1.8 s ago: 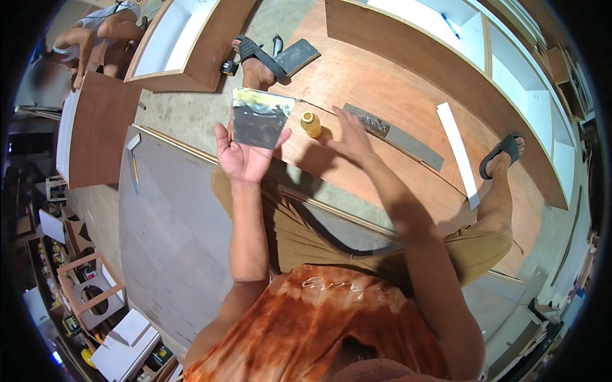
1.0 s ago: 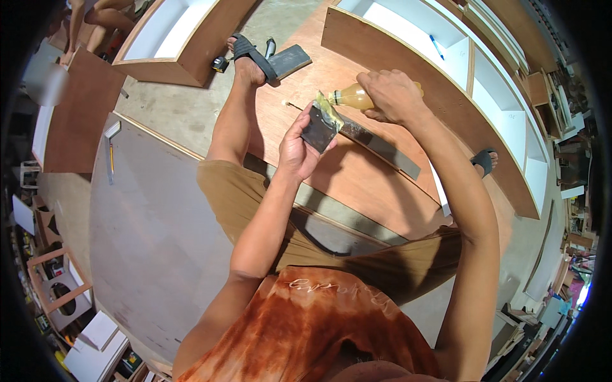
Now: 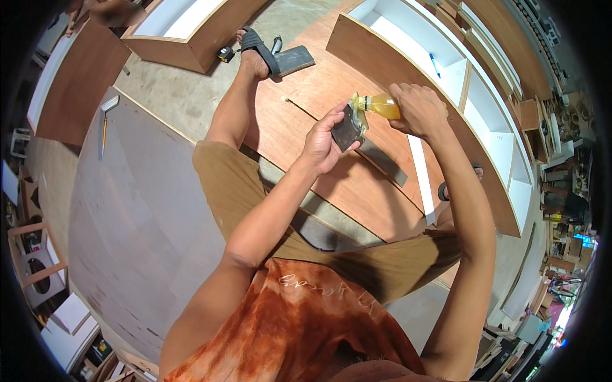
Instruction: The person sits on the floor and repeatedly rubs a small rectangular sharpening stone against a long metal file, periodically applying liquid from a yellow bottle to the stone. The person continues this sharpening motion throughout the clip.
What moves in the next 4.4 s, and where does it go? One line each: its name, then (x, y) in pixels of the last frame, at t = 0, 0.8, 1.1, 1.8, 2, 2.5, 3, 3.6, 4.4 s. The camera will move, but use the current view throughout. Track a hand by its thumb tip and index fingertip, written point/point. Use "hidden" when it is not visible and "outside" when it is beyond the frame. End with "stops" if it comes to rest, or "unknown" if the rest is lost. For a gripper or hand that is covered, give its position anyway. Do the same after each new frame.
small dark rectangular scraper with yellow-stained edge: (349, 127) (359, 134) (351, 122) (304, 104) (307, 105) (313, 109) (319, 121) (316, 116) (297, 114)
yellow liquid bottle: (388, 106) (402, 115) (403, 116) (398, 111) stops
long flat gray strip: (375, 158) (375, 158) (375, 158) (375, 158) (375, 158) (371, 144) (366, 146) stops
left hand: (340, 112)/(351, 101) (351, 120)/(362, 107) (353, 120)/(362, 104) (282, 94)/(300, 86) (285, 96)/(300, 89) (300, 101)/(309, 95) (321, 137)/(328, 123) (320, 133)/(325, 123) (296, 131)/(303, 120)
right hand: (395, 119)/(401, 98) (409, 129)/(417, 107) (402, 130)/(410, 109) (388, 105)/(401, 108) (383, 110)/(398, 112) (358, 157)/(369, 140) (348, 155)/(356, 137) stops

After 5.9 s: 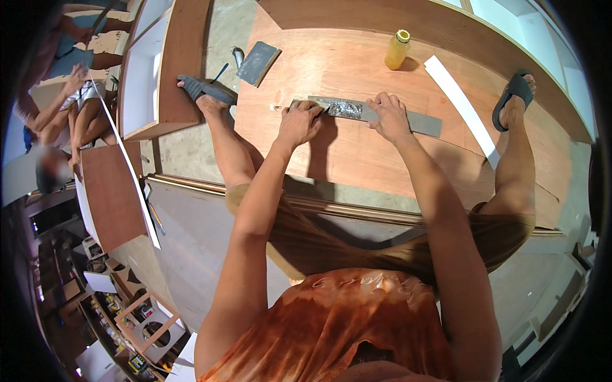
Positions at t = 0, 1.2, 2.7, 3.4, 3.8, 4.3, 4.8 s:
small dark rectangular scraper with yellow-stained edge: (306, 107) (316, 119) (334, 122) (337, 114) (351, 114) (351, 116) (353, 119)
long flat gray strip: (375, 113) (368, 113) (357, 111) stops
left hand: (319, 123)/(320, 111) (329, 130)/(329, 117) (349, 138)/(347, 122) (349, 132)/(349, 119) (364, 131)/(362, 114) (365, 132)/(364, 118) (365, 138)/(365, 121)
right hand: (370, 125)/(368, 102) (361, 127)/(360, 101) (380, 126)/(379, 108) stops

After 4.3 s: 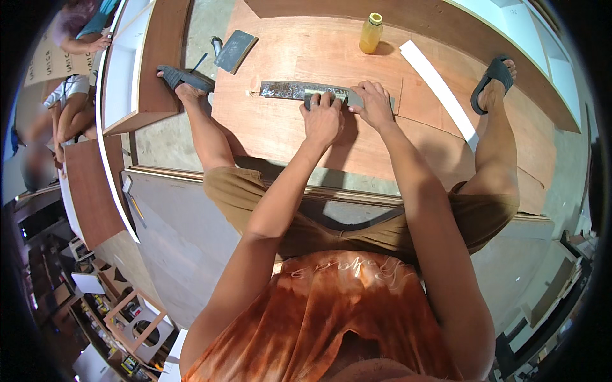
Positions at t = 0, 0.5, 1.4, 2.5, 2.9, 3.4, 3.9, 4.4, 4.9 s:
small dark rectangular scraper with yellow-stained edge: (325, 99) (326, 103) (280, 121) (328, 88) (335, 87) (334, 84) (334, 83) (308, 92) (284, 102)
yellow liquid bottle: (370, 33) (370, 33) (370, 33) (361, 49) (366, 48) (364, 51) (369, 52) (363, 50) (371, 37)
long flat gray strip: (328, 94) (327, 93) (310, 91) stops
left hand: (338, 115)/(337, 102) (339, 121)/(339, 104) (286, 126)/(279, 115) (308, 81)/(320, 70) (316, 78)/(328, 64) (314, 75)/(329, 61) (317, 73)/(333, 60) (317, 69)/(326, 52) (250, 108)/(272, 86)
right hand: (352, 110)/(351, 89) (352, 111)/(352, 89) (347, 88)/(368, 64) (377, 68)/(370, 36) (383, 63)/(378, 32) (381, 65)/(381, 34) (382, 67)/(390, 38) (361, 69)/(371, 43) (356, 40)/(377, 31)

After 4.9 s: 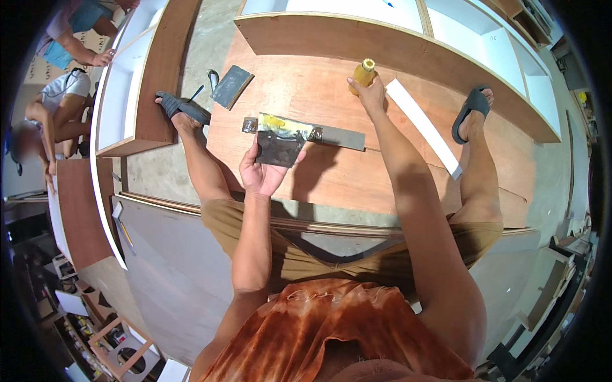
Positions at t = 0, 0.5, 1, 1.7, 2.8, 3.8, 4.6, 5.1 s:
small dark rectangular scraper with yellow-stained edge: (281, 140) (293, 141) (321, 137) (314, 146) (321, 153) (354, 148) (362, 147) (357, 145)
long flat gray strip: (312, 134) (312, 134) (305, 132) (308, 131) (310, 132) (329, 133) stops
left hand: (249, 145)/(271, 124) (278, 146)/(283, 129) (334, 154)/(332, 138) (326, 160)/(327, 147) (335, 162)/(332, 152) (367, 164)/(365, 146) (373, 163)/(372, 147) (369, 159)/(370, 145)
right hand: (347, 79)/(365, 70) (358, 144)/(362, 119) (355, 150)/(355, 135) (356, 150)/(355, 136) (357, 151)/(356, 135) (384, 133)/(389, 124) (379, 138)/(377, 138) (378, 138)/(376, 138)

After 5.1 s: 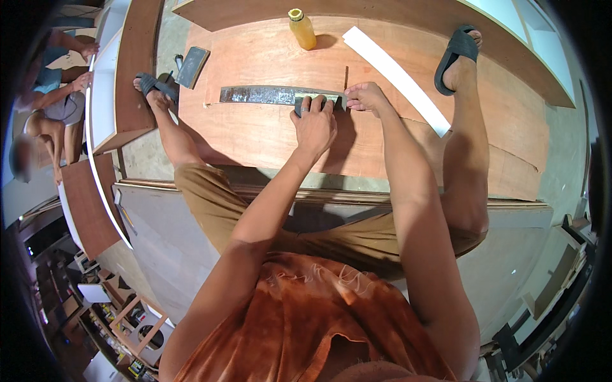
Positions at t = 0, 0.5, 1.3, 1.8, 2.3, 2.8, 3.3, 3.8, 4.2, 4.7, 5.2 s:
small dark rectangular scraper with yellow-stained edge: (315, 103) (318, 110) (326, 118) (321, 102) (322, 112) (323, 113) (320, 115) (338, 154) (335, 151) (336, 148) (320, 171)
long flat gray strip: (284, 95) (283, 95) (284, 95) (283, 96) (283, 96) (284, 97) (284, 96) (282, 99) (266, 108) (266, 109) (269, 100)
left hand: (330, 118)/(330, 102) (335, 135)/(335, 111) (338, 137)/(339, 121) (335, 116)/(335, 103) (333, 131)/(336, 117) (333, 133)/(336, 118) (333, 125)/(334, 119) (326, 142)/(338, 136) (315, 142)/(331, 137) (314, 140)/(333, 133) (304, 159)/(319, 157)
right hand: (346, 93)/(345, 94) (346, 93)/(345, 93) (344, 93)/(345, 93) (344, 92)/(347, 93) (343, 94)/(346, 95) (343, 95)/(347, 96) (343, 94)/(347, 95) (341, 98)/(344, 98) (322, 113)/(327, 110) (323, 113)/(327, 111) (330, 111)/(334, 110)

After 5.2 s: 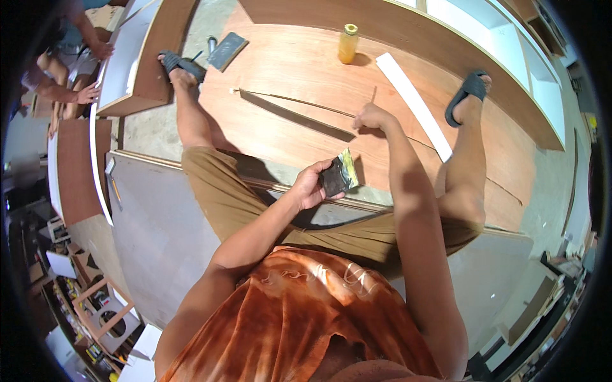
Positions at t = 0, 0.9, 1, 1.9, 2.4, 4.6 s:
small dark rectangular scraper with yellow-stained edge: (338, 174) (239, 140) (238, 141) (230, 108) (234, 112) (274, 101)
long flat gray strip: (297, 101) (304, 117) (301, 119) (331, 101) (326, 94) (327, 103)
left hand: (327, 160)/(339, 161) (214, 148)/(231, 131) (213, 147)/(230, 131) (199, 116)/(217, 94) (210, 116)/(224, 101) (285, 117)/(287, 101)
right hand: (352, 124)/(355, 124) (275, 113)/(270, 93) (277, 114)/(270, 94) (361, 92)/(367, 112) (334, 94)/(365, 91) (319, 108)/(322, 98)

